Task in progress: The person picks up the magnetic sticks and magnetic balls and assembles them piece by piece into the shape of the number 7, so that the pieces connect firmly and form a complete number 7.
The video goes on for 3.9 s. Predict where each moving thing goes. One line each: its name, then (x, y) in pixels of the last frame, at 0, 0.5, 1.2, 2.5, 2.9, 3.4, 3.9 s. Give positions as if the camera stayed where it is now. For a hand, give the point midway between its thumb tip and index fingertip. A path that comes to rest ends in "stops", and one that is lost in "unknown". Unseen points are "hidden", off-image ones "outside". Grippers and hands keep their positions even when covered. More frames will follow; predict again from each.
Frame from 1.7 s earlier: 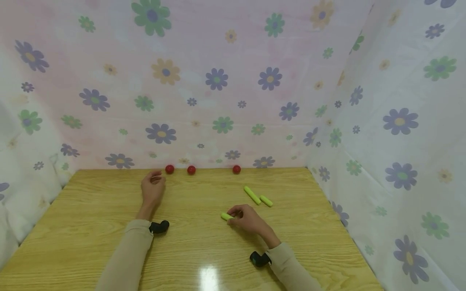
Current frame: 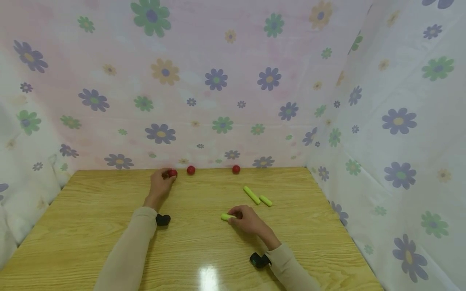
short lime-green magnetic stick: (229, 217) (230, 217) (235, 206) (230, 201) (229, 199) (226, 197) (223, 195)
red magnetic ball: (173, 174) (174, 176) (172, 178) (188, 189) (190, 188) stops
left hand: (177, 173) (178, 177) (177, 178) (193, 189) (195, 189) stops
right hand: (232, 219) (233, 217) (239, 206) (236, 201) (235, 198) (234, 197) (230, 196)

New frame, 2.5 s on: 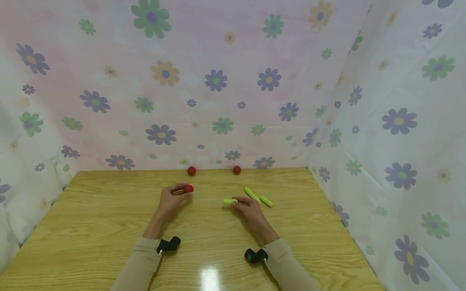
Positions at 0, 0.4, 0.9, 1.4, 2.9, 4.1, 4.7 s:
short lime-green magnetic stick: (231, 202) (229, 199) (226, 197) (224, 196) (214, 192) stops
red magnetic ball: (189, 189) (191, 189) (193, 190) (193, 191) (199, 191) stops
left hand: (193, 190) (195, 190) (198, 190) (199, 192) (205, 191) stops
right hand: (237, 201) (236, 199) (234, 197) (231, 197) (222, 193) stops

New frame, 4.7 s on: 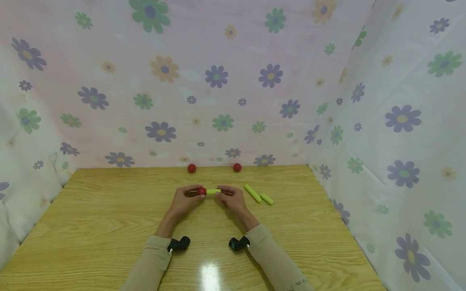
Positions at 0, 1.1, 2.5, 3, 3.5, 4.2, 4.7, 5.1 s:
right hand: (221, 191) (227, 192) (237, 187) (241, 178) (246, 169) (248, 169) (244, 169) (241, 167)

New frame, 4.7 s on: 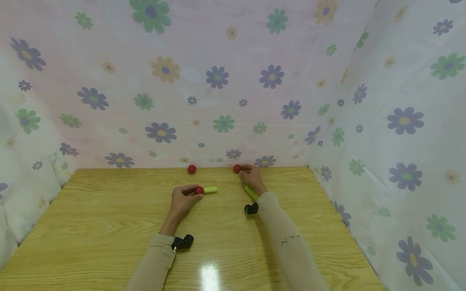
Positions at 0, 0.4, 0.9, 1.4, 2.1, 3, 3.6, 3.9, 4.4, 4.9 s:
red magnetic ball: (237, 169) (237, 169) (238, 169) (240, 171) (241, 173) (240, 170) (233, 181) (230, 184) (227, 187) (226, 187)
right hand: (245, 171) (242, 168) (239, 168) (242, 170) (243, 173) (242, 169) (235, 181) (233, 183) (231, 185) (231, 186)

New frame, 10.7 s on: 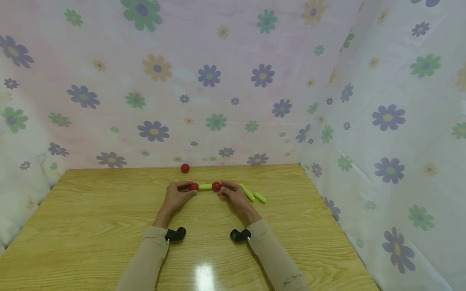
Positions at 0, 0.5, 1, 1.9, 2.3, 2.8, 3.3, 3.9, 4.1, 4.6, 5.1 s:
long lime-green magnetic stick: (248, 192) hidden hidden (246, 193) (242, 201) (240, 202) (239, 202) (239, 203) stops
right hand: (225, 185) (236, 175) (243, 179) (249, 188) (247, 195) (244, 199) (244, 200) (245, 202) (244, 203) (243, 206) (242, 207)

